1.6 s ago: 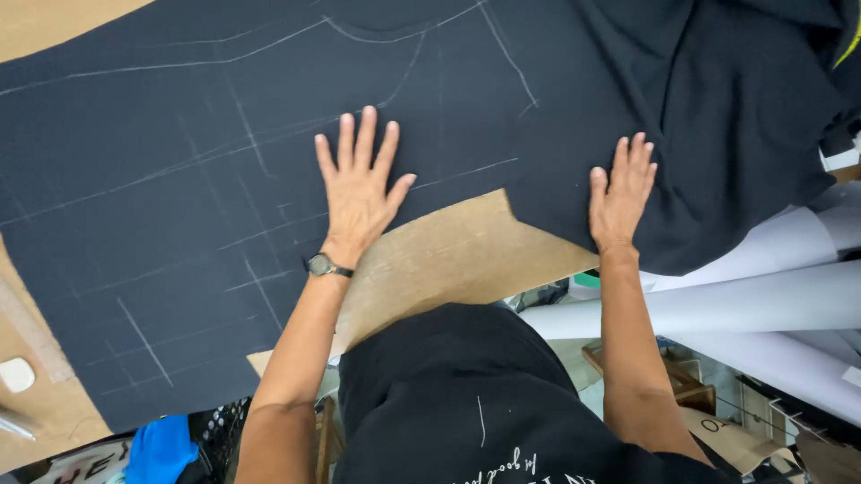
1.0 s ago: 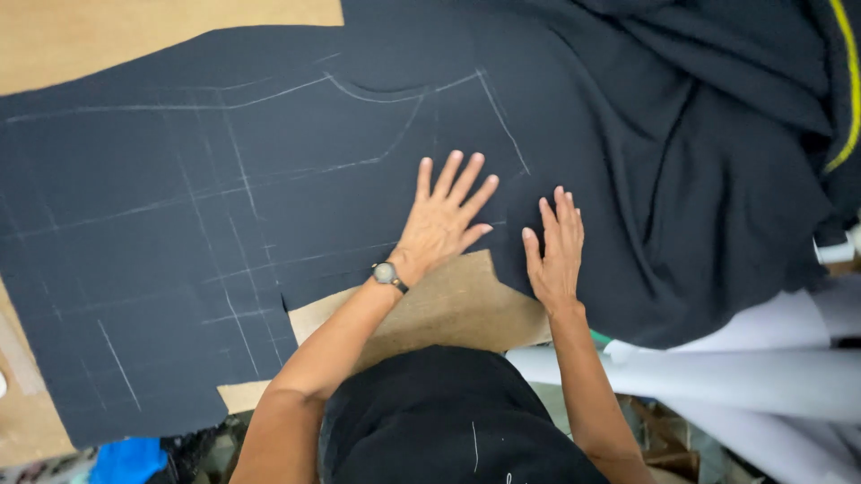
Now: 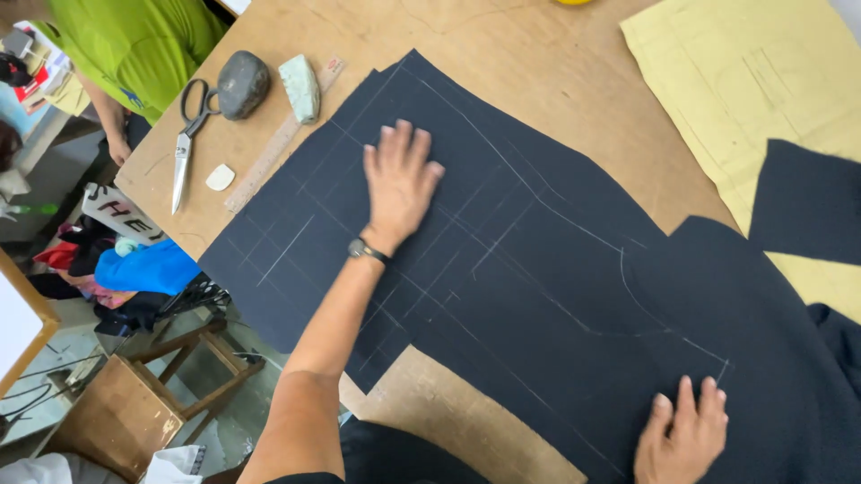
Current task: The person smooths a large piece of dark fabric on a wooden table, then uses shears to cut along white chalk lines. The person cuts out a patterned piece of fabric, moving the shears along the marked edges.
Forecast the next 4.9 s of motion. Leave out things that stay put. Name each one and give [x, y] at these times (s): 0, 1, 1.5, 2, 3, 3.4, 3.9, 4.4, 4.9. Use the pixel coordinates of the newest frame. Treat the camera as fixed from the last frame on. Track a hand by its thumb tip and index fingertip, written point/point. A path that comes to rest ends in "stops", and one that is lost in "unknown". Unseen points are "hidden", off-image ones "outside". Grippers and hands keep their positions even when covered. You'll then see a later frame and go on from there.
dark chalk-marked fabric: [579, 309] [563, 304] [564, 302] [564, 303] [565, 301] [563, 298] [585, 319] [573, 330] [574, 328]
left hand: [436, 167]/[424, 132] [396, 102]/[376, 74] [401, 92]/[399, 86] [413, 89]/[390, 84] [406, 78]/[389, 79] [406, 72]/[394, 78] [430, 116]/[421, 123] [530, 258]/[514, 259] [551, 294]/[562, 243]
right hand: [665, 398]/[687, 383] [702, 375]/[748, 380] [710, 374]/[742, 381] [711, 365]/[731, 383] [715, 363]/[730, 381] [717, 361]/[730, 379] [726, 359]/[733, 384] [722, 355]/[727, 381] [539, 317]/[589, 288]

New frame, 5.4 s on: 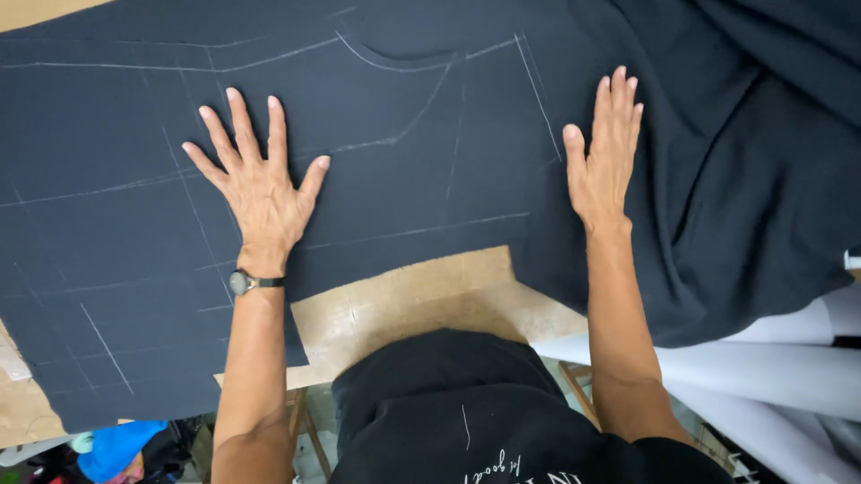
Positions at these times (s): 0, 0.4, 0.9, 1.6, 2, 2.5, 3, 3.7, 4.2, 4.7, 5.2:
dark grey round stone: outside outside outside outside outside outside outside outside outside outside [140, 185]
left hand: [329, 154]/[274, 96] [498, 197]/[492, 142] [530, 212]/[540, 159] [528, 235]/[522, 165] [475, 226]/[440, 168] [280, 268]/[205, 256] [148, 318]/[109, 315] outside outside outside [169, 208]/[92, 163]
right hand: [572, 128]/[606, 80] [561, 209]/[578, 173] [542, 225]/[549, 198] [514, 198]/[527, 157] [505, 180]/[508, 143] [476, 185]/[494, 150] [468, 176]/[502, 125] [447, 211]/[480, 117] [451, 212]/[483, 121] [458, 209]/[487, 116] [469, 200]/[496, 110]

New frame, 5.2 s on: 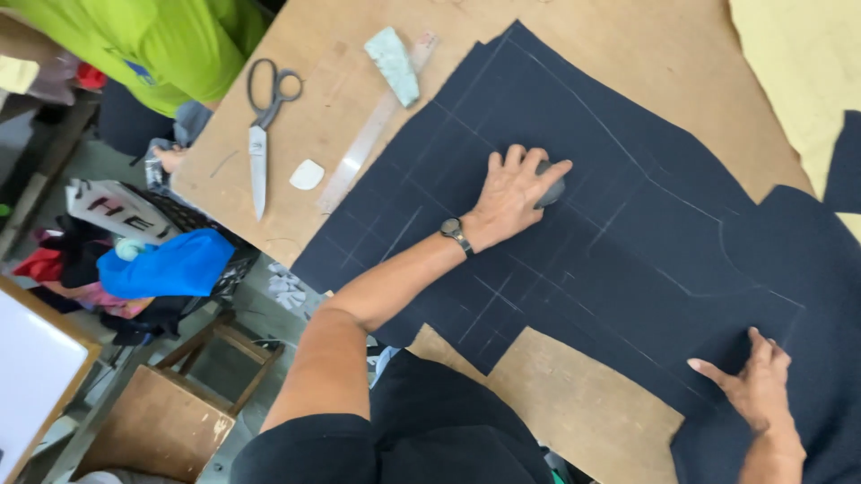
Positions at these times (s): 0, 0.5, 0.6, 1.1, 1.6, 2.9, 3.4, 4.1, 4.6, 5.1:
dark grey round stone: [543, 184] [541, 182] [544, 183] [525, 192] stops
pale green stone: [393, 65] [393, 65] [393, 65] [406, 69] [402, 73] [670, 290] [689, 299] [690, 306] stops
metal tailor's shears: [261, 129] [261, 129] [261, 129] [261, 129] [261, 129] [261, 129] [261, 129] [261, 129] [277, 114] [260, 133]
left hand: [537, 209]/[567, 163] [551, 211]/[577, 156] [557, 191]/[571, 142] [434, 81]/[426, 56] [433, 113]/[404, 26] [653, 327]/[703, 276] [673, 344]/[729, 297] [305, 196]/[303, 181] [270, 139]/[255, 142] [258, 90]/[260, 97]
right hand: [694, 365]/[756, 329] [693, 357]/[752, 319] [690, 362]/[750, 327] [691, 362]/[756, 328] [692, 365]/[756, 331] [687, 360]/[755, 330] [688, 364]/[749, 328] [686, 371]/[750, 340] [712, 403]/[749, 394] [605, 412]/[615, 400]

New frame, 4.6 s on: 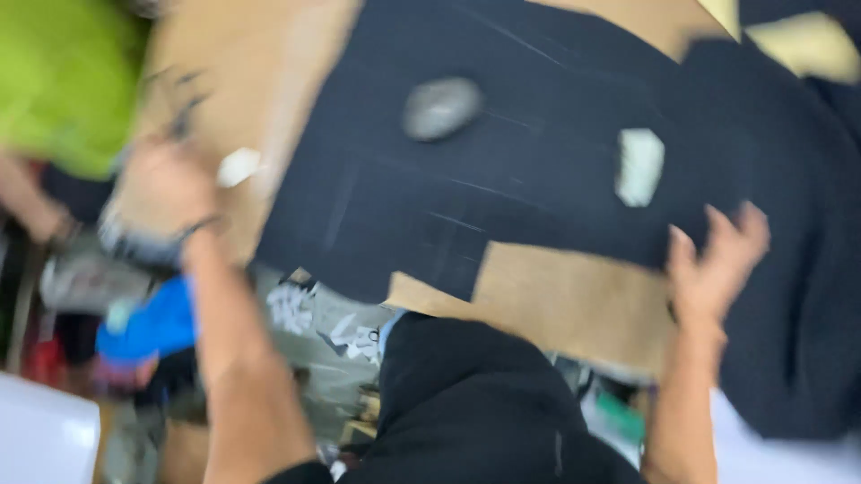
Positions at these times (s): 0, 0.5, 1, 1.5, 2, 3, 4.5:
metal tailor's shears: [180, 118] [171, 140] [495, 219] [569, 283] [648, 323] [618, 321] [645, 251]
left hand: [184, 145]/[170, 153] [148, 97]/[154, 103] [504, 235]/[486, 221] [570, 298]/[569, 286] [697, 288]/[719, 283] [660, 240]/[691, 252] [657, 236]/[693, 251]
right hand: [674, 231]/[705, 210] [584, 282]/[588, 266] [564, 280]/[593, 259] [595, 321]/[592, 305] [627, 351]/[635, 366] [613, 336]/[585, 342] [626, 246]/[599, 252]

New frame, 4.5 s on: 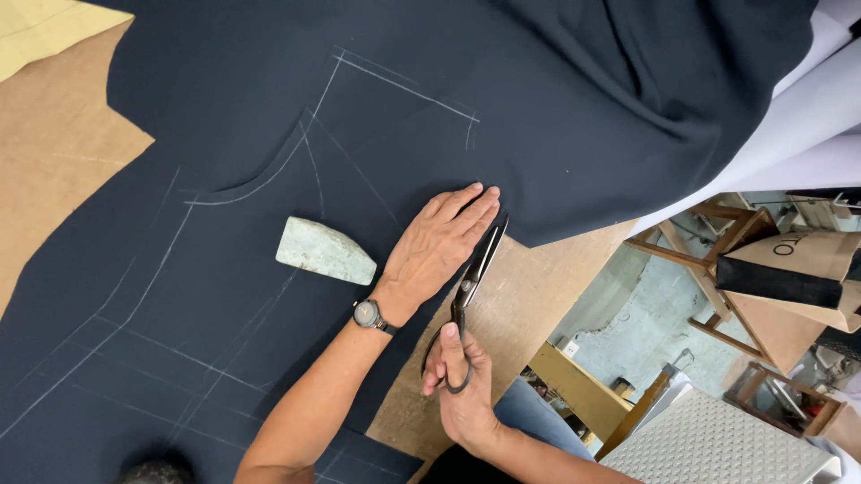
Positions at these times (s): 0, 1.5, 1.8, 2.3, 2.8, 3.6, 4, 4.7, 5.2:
metal tailor's shears: [465, 292] [523, 292] [545, 274] [564, 254] [571, 243] [569, 241] [568, 241] [560, 237] [560, 238]
left hand: [457, 224]/[496, 203] [466, 221]/[500, 202] [480, 220]/[499, 202] [471, 216]/[498, 195] [461, 216]/[501, 195] stops
right hand: [449, 328]/[440, 369] [535, 333]/[542, 361] [570, 302]/[577, 330] [589, 291]/[608, 298] [597, 283]/[636, 280] [591, 284]/[633, 283] [590, 285]/[631, 284] [581, 281]/[621, 277] [578, 285]/[622, 279]

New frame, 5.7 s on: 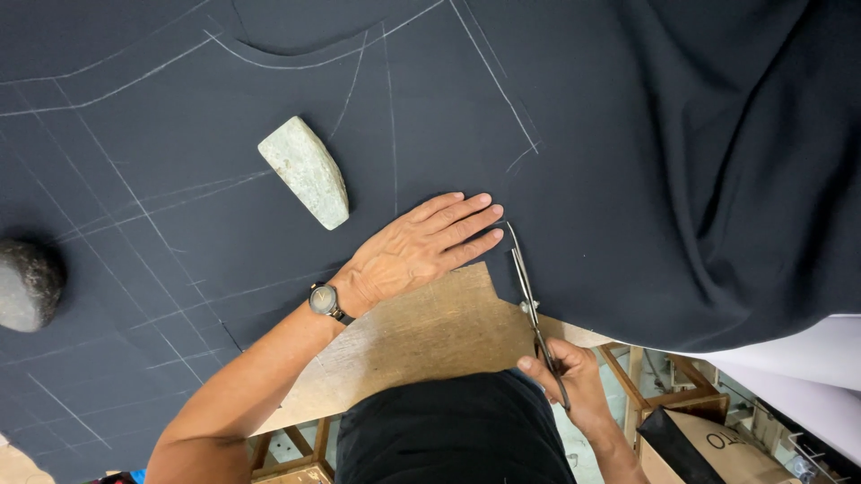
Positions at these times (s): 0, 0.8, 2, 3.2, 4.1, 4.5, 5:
metal tailor's shears: [531, 308] [525, 308] [503, 308] [503, 296] [497, 295] stops
left hand: [457, 232]/[501, 231] [453, 229]/[502, 228] [455, 223]/[496, 214] [458, 221]/[498, 210] [474, 175]/[505, 170] [485, 179]/[502, 171] [486, 183]/[500, 169]
right hand: [520, 358]/[552, 384] [512, 355]/[542, 379] [476, 352]/[505, 382] [476, 342]/[500, 370] [466, 340]/[498, 374] [467, 334]/[493, 367] [459, 334]/[476, 365]

